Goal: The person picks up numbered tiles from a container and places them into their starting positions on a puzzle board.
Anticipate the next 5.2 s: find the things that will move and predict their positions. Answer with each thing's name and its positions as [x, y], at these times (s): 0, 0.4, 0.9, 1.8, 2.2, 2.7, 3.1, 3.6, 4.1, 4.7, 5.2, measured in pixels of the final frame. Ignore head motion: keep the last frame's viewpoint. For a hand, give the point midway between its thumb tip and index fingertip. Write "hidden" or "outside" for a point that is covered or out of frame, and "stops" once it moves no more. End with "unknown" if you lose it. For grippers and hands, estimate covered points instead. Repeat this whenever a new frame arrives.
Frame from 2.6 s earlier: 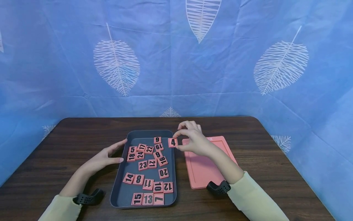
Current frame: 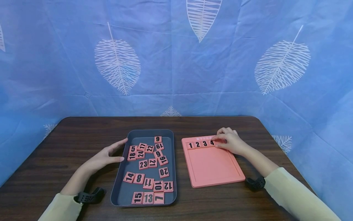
right hand: [217, 143] [216, 143] [205, 142] [158, 142] [141, 138] [138, 141] [137, 144] [138, 147] [138, 149] [140, 153] [142, 150]

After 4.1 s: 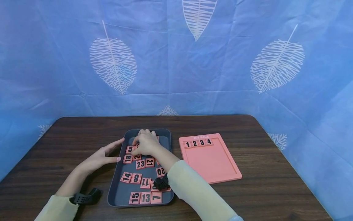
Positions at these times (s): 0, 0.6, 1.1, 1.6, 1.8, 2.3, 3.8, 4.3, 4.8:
pink number 5 tile: [130, 149] [131, 152] [133, 149] [149, 146] [159, 145] [185, 144] [216, 140] stops
right hand: [135, 150] [137, 154] [140, 150] [155, 147] [165, 146] [193, 144] [222, 140] [222, 140] [219, 140]

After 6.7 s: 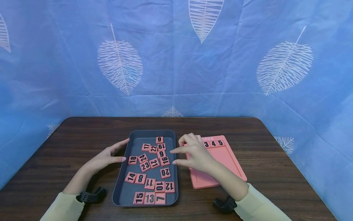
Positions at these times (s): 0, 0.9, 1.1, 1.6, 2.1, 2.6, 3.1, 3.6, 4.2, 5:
pink number 6 tile: [162, 154] [162, 154] [162, 154] [162, 154] [161, 155] [160, 156] [159, 156] [166, 150] [189, 150] [196, 154]
right hand: [176, 158] [164, 167] [164, 160] [165, 151] [163, 154] [163, 156] [164, 157] [172, 154] [194, 154] [202, 159]

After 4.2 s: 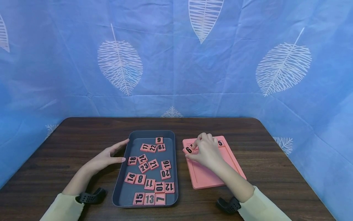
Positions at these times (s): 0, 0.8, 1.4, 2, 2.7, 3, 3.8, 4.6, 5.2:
pink number 6 tile: [188, 150] [195, 154] [193, 153] [188, 153] stops
pink number 7 tile: [160, 199] [160, 199] [160, 199] [160, 199] [160, 199] [160, 199] [160, 199] [159, 199] [159, 186]
right hand: [194, 154] [201, 159] [200, 158] [195, 159] [182, 153] [167, 160] [160, 181] [163, 199] [164, 187]

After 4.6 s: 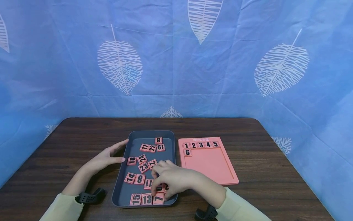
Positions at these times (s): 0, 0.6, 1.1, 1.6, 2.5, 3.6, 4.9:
pink number 7 tile: [158, 199] [158, 185] [180, 159] [196, 150] stops
right hand: [163, 199] [164, 186] [186, 162] [200, 153] [200, 153] [185, 154] [145, 176]

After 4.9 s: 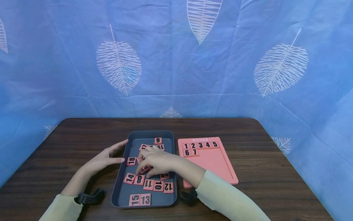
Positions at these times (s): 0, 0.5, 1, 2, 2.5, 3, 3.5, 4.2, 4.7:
pink number 8 tile: [139, 180] [140, 180] [137, 183] [136, 181] [138, 172] [145, 167] [153, 166] [154, 171] [150, 176]
right hand: [144, 177] [144, 178] [143, 179] [141, 182] [144, 172] [151, 168] [159, 169] [161, 174] [160, 176]

